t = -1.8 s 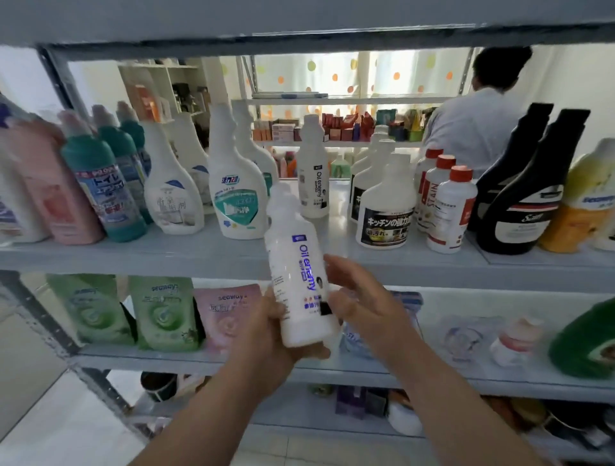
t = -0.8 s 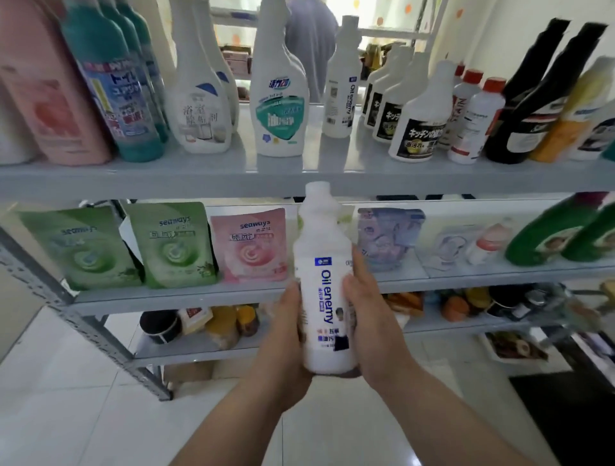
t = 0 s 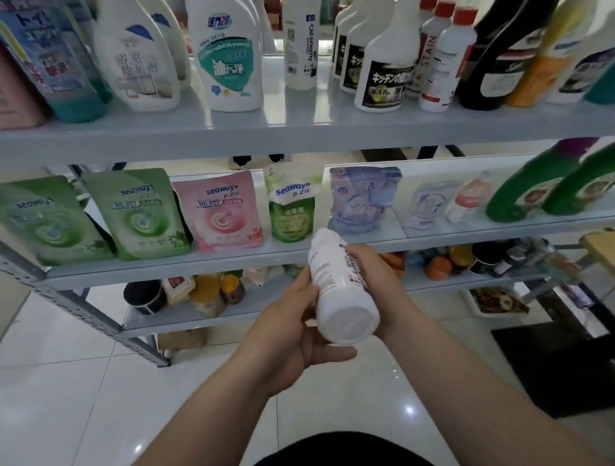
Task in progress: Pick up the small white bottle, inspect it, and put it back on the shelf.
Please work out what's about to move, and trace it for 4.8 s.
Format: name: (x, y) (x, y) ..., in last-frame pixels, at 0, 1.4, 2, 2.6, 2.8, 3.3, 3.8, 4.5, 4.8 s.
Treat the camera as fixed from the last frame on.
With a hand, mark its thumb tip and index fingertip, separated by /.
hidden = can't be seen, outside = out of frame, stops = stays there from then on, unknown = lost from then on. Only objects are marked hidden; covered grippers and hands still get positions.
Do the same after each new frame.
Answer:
slim white Oil enemy bottle: (339, 286) (357, 307) (294, 234) (349, 93) (373, 55) (372, 46) (358, 52) (308, 32) (305, 27)
slim white Oil enemy bottle: (302, 40) (302, 40) (302, 40) (302, 40) (302, 40) (300, 23) (290, 47) (272, 54) (274, 55)
left hand: (319, 282)/(333, 269) (359, 357)/(336, 307) (288, 261)/(281, 218) (312, 127)/(321, 77) (312, 84)/(303, 29) (319, 56)/(286, 43) (309, 91)/(276, 63) (288, 97)/(259, 81) (289, 96)/(258, 81)
right hand: (335, 252)/(324, 265) (358, 246)/(366, 261) (304, 193)/(303, 183) (344, 113)/(358, 73) (365, 72)/(389, 29) (364, 67)/(390, 21) (346, 75)/(379, 32) (301, 96)/(320, 71) (310, 94)/(300, 83)

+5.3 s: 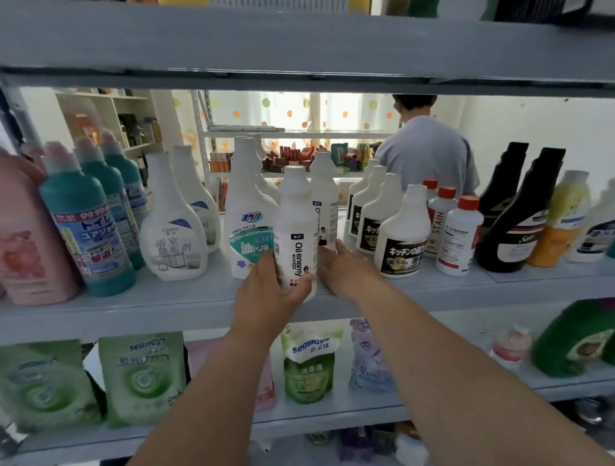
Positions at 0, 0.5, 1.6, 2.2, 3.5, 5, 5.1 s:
slim white Oil enemy bottle: (296, 236) (311, 259) (449, 443) outside outside (308, 396) (316, 368)
left hand: (307, 274)/(283, 258) (329, 307)/(315, 284) outside/(415, 452) outside/(350, 462) outside (283, 452)/(276, 396) (288, 419)/(284, 369)
right hand: (318, 261)/(313, 241) (352, 292)/(334, 274) (468, 462)/(438, 419) (391, 421)/(368, 419) outside (295, 415)/(317, 354) (300, 394)/(323, 334)

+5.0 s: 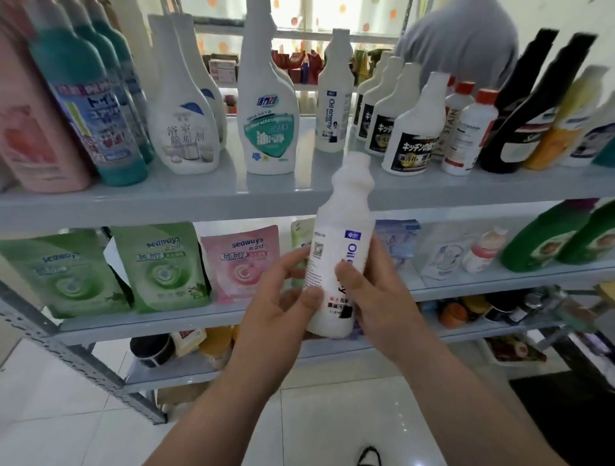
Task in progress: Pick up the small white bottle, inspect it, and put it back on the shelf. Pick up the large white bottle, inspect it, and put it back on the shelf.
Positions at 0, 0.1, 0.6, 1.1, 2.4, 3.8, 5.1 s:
slim white Oil enemy bottle: (340, 250) (347, 229) (360, 114) (344, 112) (337, 116) stops
wide white kitchen cleaner bottle with black label: (416, 130) (416, 130) (416, 130) (416, 130) (410, 132) (425, 266) (482, 310)
left hand: (320, 290)/(313, 251) (322, 269)/(319, 230) (324, 205)/(319, 170) (316, 248)/(312, 195) (420, 157)/(385, 134) (376, 280)/(400, 263) (470, 326)/(446, 303)
right hand: (333, 260)/(342, 226) (337, 245)/(348, 209) (343, 137)/(378, 90) (326, 138)/(358, 101) (436, 220)/(436, 182) (445, 269)/(410, 261) (486, 297)/(448, 293)

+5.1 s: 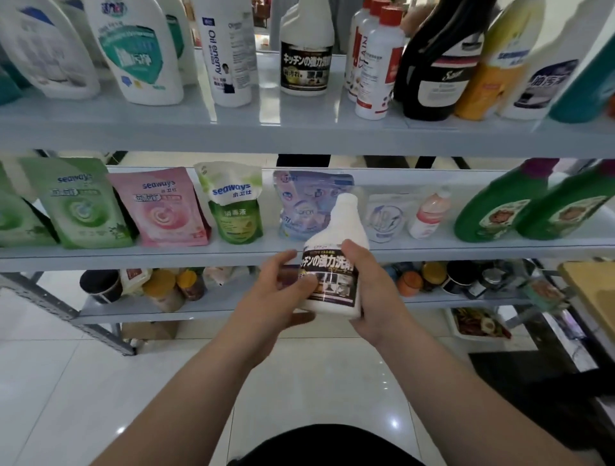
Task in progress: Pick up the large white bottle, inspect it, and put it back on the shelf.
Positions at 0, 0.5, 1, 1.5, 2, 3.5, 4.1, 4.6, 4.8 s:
wide white kitchen cleaner bottle with black label: (335, 261) (343, 278) (277, 291) (216, 228) (311, 85) (287, 55) (262, 51) stops
wide white kitchen cleaner bottle with black label: (307, 48) (307, 48) (307, 48) (307, 48) (307, 48) (176, 79) (172, 115) (185, 195) (195, 212)
left hand: (316, 277)/(307, 254) (351, 320)/(317, 274) (281, 334)/(276, 269) (191, 233)/(203, 207) (268, 76)/(283, 62) (193, 119)/(156, 75) (183, 151)/(157, 114) (163, 208)/(203, 204) (187, 229)/(190, 210)
right hand: (335, 248)/(325, 246) (364, 233)/(369, 248) (297, 232)/(307, 250) (219, 222)/(242, 195) (310, 69)/(343, 46) (266, 58)/(308, 8) (260, 91)/(282, 39) (215, 197)/(193, 155) (216, 219)/(219, 177)

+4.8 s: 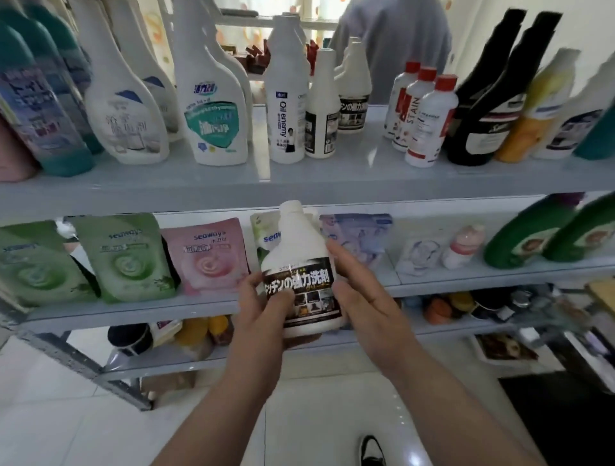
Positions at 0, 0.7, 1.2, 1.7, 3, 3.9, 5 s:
wide white kitchen cleaner bottle with black label: (300, 274) (380, 312) (428, 348) (464, 337) (349, 274) (459, 14) (383, 24)
wide white kitchen cleaner bottle with black label: (353, 90) (353, 90) (353, 90) (353, 90) (353, 90) (363, 75) (379, 130)
left hand: (289, 289)/(279, 268) (361, 313)/(360, 307) (439, 336)/(454, 336) (526, 360)/(506, 344) (367, 309)/(346, 259) (384, 76)/(374, 43) (404, 129)/(380, 89)
right hand: (328, 281)/(327, 240) (408, 292)/(389, 284) (438, 318)/(431, 311) (502, 332)/(467, 312) (370, 258)/(354, 231) (478, 26)/outside (392, 24)/outside

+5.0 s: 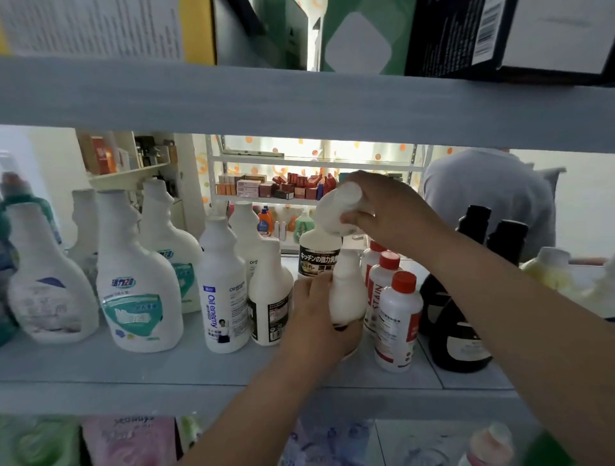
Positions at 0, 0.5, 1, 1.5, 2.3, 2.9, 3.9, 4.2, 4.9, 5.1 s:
wide white kitchen cleaner bottle with black label: (339, 209) (326, 254) (324, 262) (323, 273) stops
wide white kitchen cleaner bottle with black label: (347, 303) (341, 318) (342, 318) (320, 326) outside outside outside outside outside outside
left hand: (363, 323)/(335, 273) (347, 342)/(329, 295) (344, 341)/(327, 297) (329, 364)/(308, 310) outside outside outside outside outside outside
right hand: (341, 217)/(341, 187) (323, 239)/(329, 211) (334, 236)/(324, 211) (321, 318)/(323, 241) outside outside outside outside outside outside

